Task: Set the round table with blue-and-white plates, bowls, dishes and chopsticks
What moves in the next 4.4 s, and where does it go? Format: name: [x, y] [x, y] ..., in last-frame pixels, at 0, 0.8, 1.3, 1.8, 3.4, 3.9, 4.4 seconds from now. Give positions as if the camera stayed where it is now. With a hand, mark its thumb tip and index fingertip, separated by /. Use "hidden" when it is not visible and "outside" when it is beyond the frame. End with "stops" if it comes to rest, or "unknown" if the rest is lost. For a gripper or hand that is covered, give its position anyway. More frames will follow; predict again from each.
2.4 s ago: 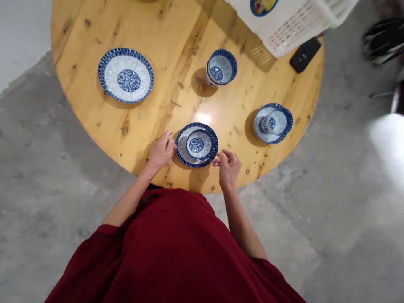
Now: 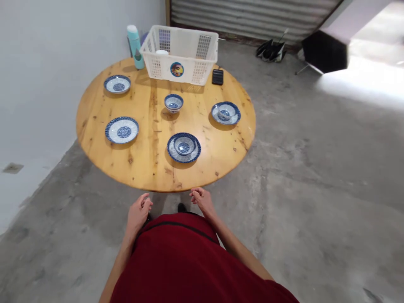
blue-and-white bowl: [174, 103] [174, 103] [174, 103] [174, 103] [174, 103] [176, 104] [144, 108]
left hand: [150, 199]/[151, 196] [98, 184]/[106, 183] [108, 143]/[111, 149] [110, 138]/[110, 142] [123, 100]/[127, 103] [146, 105]/[149, 107] [127, 102]/[132, 105]
right hand: [193, 193]/[190, 193] [137, 182]/[137, 182] [129, 143]/[131, 146] [128, 139]/[130, 144] [178, 106]/[178, 110] [181, 104]/[182, 108] [149, 109]/[152, 109]

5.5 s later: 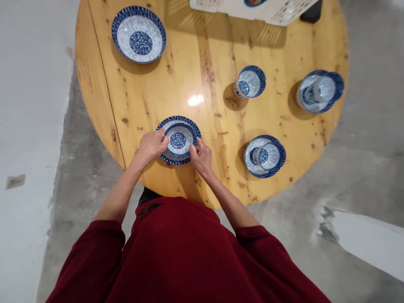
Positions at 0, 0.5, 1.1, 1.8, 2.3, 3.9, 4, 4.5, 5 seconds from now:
blue-and-white bowl: [251, 82] [251, 82] [251, 82] [242, 84] [205, 91] [69, 147] [71, 133] [83, 63] [127, 29]
left hand: [165, 137]/[165, 140] [163, 135]/[163, 137] [144, 126]/[147, 123] [140, 136]/[144, 133] [159, 117]/[159, 111] [48, 144]/[65, 144] [49, 129]/[67, 130] [59, 54]/[65, 65] [102, 11]/[106, 22]
right hand: [191, 145]/[190, 139] [189, 144]/[187, 142] [222, 114]/[217, 120] [239, 95]/[235, 94] [209, 108]/[209, 109] [65, 156]/[72, 159] [67, 141]/[74, 146] [84, 72]/[89, 78] [131, 45]/[129, 46]

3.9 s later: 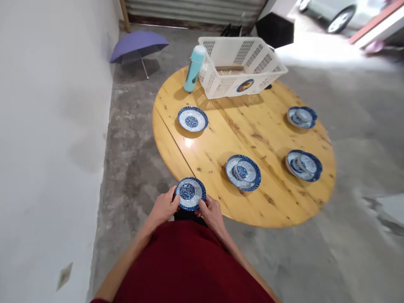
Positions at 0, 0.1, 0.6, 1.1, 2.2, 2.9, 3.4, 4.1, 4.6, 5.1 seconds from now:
blue-and-white bowl: [190, 194] [187, 183] [188, 136] [196, 113] [193, 114] [193, 114] [193, 114] [197, 107] stops
left hand: [179, 195]/[182, 193] [177, 183]/[180, 182] [177, 136]/[177, 141] [187, 110]/[187, 114] [186, 109]/[186, 114] [186, 108]/[186, 113] [187, 107]/[186, 112] [187, 117]/[191, 120] [186, 149]/[190, 153] [215, 188]/[215, 192]
right hand: [198, 200]/[197, 203] [195, 188]/[195, 192] [195, 141]/[193, 143] [202, 120]/[200, 122] [197, 123]/[196, 122] [196, 123]/[195, 123] [196, 123]/[195, 122] [195, 149]/[197, 155] [190, 173]/[190, 176] [196, 247]/[190, 245]

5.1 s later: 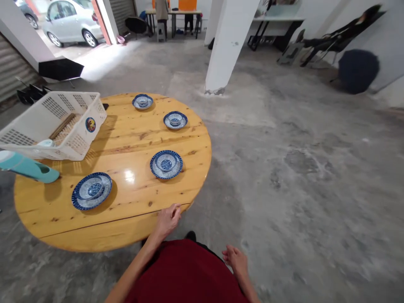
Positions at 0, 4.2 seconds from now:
left hand: [178, 209]/[182, 207] [155, 91]/[150, 92]

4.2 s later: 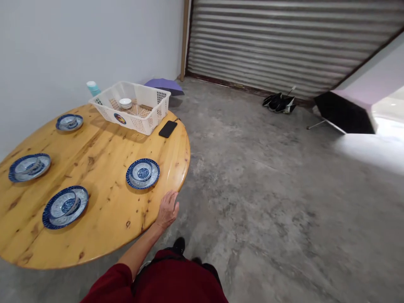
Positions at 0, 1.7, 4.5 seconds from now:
stack of small white dishes: [126, 104] [126, 104] [192, 157]
left hand: [176, 203]/[178, 193] [175, 180]/[173, 165] [195, 153]/[191, 159]

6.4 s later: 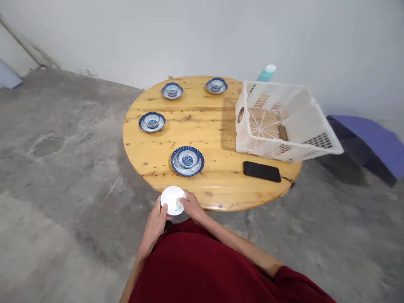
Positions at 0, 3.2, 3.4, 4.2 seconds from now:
stack of small white dishes: [173, 200] [192, 116] [191, 115] [196, 107]
left hand: [168, 203]/[165, 196] [185, 115]/[187, 117] [185, 115]/[186, 116] unknown
right hand: [180, 200]/[174, 191] [195, 117]/[196, 117] [197, 117]/[199, 117] [202, 109]/[202, 110]

